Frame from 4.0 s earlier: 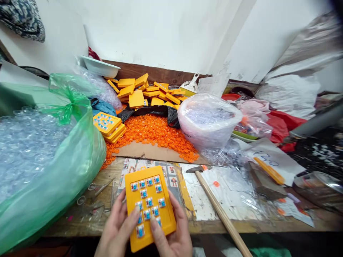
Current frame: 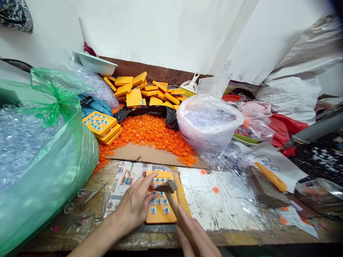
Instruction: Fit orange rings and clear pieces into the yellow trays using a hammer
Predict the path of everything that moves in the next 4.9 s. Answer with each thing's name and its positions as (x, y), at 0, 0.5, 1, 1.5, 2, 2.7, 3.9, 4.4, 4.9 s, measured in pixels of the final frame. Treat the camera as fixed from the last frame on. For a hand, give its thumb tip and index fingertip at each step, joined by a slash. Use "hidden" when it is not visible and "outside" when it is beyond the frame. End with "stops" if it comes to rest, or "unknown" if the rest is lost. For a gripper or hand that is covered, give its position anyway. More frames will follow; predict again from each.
wooden-handled hammer: (179, 216) (180, 216) (182, 217) (176, 218) (199, 206) (199, 208) (177, 203) (194, 204) (190, 202)
orange ring: hidden hidden hidden hidden hidden (138, 150) hidden (152, 179) (152, 179)
left hand: (149, 193)/(158, 175) (150, 193)/(157, 170) (148, 192)/(156, 169) (148, 193)/(158, 170) (117, 156)/(117, 151) (138, 153)/(141, 147) (151, 180)/(154, 163) (151, 156)/(150, 158) (156, 177)/(160, 165)

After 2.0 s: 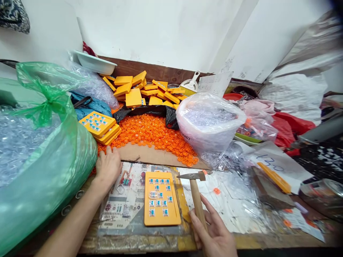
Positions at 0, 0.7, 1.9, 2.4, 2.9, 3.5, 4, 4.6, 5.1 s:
wooden-handled hammer: (199, 208) (199, 210) (176, 205) (194, 205) (189, 204) (199, 205) (195, 206) (183, 205) (185, 203)
orange ring: hidden (137, 150) hidden (152, 180) stops
left hand: (116, 156)/(116, 151) (137, 153)/(140, 147) (150, 181)/(153, 163) (151, 156)/(149, 158) (155, 178)/(159, 165) (157, 180)/(158, 166) (164, 190)/(169, 184) (158, 180)/(160, 164) (155, 176)/(154, 162)
right hand: (193, 210)/(199, 195) (194, 211)/(197, 197) (177, 207)/(169, 188) (187, 202)/(191, 187) (184, 204)/(184, 187) (192, 204)/(193, 189) (189, 205)/(191, 191) (185, 209)/(178, 188) (185, 204)/(180, 187)

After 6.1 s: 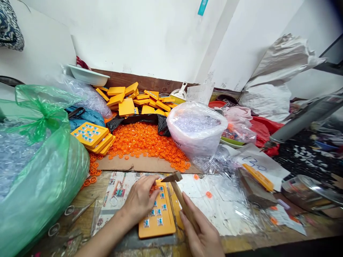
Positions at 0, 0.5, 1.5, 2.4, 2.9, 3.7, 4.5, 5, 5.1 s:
wooden-handled hammer: (186, 209) (188, 211) (190, 211) (195, 215) (189, 224) (197, 217) (197, 218) (185, 230) (183, 233)
orange ring: hidden hidden hidden hidden hidden hidden (122, 182) (155, 203) (155, 203)
left hand: (155, 188)/(158, 176) (148, 176)/(149, 168) (161, 190)/(159, 169) (141, 172)/(142, 167) (161, 197)/(163, 180) (101, 177)/(104, 178) (123, 181)/(125, 182) (154, 206)/(160, 187) (154, 205)/(157, 183)
right hand: (183, 213)/(182, 195) (185, 213)/(184, 197) (189, 218)/(181, 197) (190, 214)/(191, 198) (190, 229)/(184, 207) (190, 218)/(194, 201) (191, 219)/(194, 201) (183, 237)/(181, 217) (183, 239)/(179, 217)

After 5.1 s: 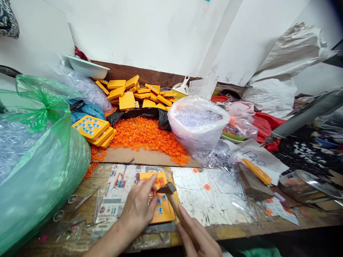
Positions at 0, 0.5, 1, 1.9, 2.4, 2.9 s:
wooden-handled hammer: (182, 220) (184, 216) (197, 210) (192, 218) (186, 221) (180, 224)
left hand: (154, 194)/(158, 175) (154, 193)/(155, 171) (101, 179)/(101, 168) (124, 180)/(127, 173) (144, 203)/(147, 181) (137, 193)/(138, 176)
right hand: (182, 225)/(178, 206) (183, 223)/(180, 203) (193, 212)/(195, 199) (187, 223)/(188, 205) unknown

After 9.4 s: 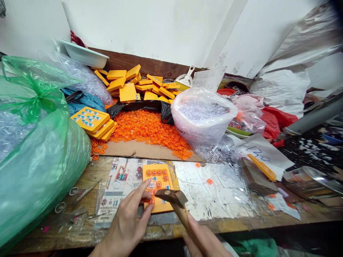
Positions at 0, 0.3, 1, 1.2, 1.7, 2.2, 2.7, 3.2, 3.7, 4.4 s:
yellow tray with blue pieces: (159, 188) (159, 188) (159, 188) (159, 188) (158, 182) (156, 170) (156, 172) (156, 172) (156, 173) (154, 175)
orange ring: (148, 173) (148, 173) (148, 173) (148, 173) (151, 164) (146, 156) (148, 157) (148, 158) hidden hidden
orange ring: (154, 173) (154, 173) (154, 173) (154, 173) (155, 165) (152, 156) (154, 157) (154, 158) (152, 159) (150, 160)
orange ring: (159, 172) (159, 172) (159, 172) (159, 172) (161, 166) (157, 156) (159, 157) (159, 158) (157, 158) (156, 159)
orange ring: (164, 172) (164, 172) (164, 172) (164, 172) (166, 168) (163, 155) (164, 157) (164, 158) stops
orange ring: (165, 178) (165, 178) (165, 178) (165, 178) (166, 173) (164, 162) (165, 164) stops
orange ring: (159, 184) (159, 184) (159, 184) (159, 184) (157, 176) (155, 169) (157, 171) (157, 171) (156, 172) (154, 174)
orange ring: hidden (151, 202) (150, 203) (150, 203) (149, 190) (146, 186) (148, 187) (148, 188) (148, 191) (145, 192)
orange ring: hidden hidden hidden hidden hidden hidden (180, 151) (176, 151) (153, 167) hidden
left hand: (148, 203)/(149, 180) (147, 202)/(146, 180) (116, 183)/(121, 175) (132, 186)/(132, 171) (160, 177)/(160, 172) (157, 174)/(158, 161) (154, 168)/(156, 163) (149, 162)/(156, 161) (151, 163)/(155, 157) (150, 162)/(153, 160)

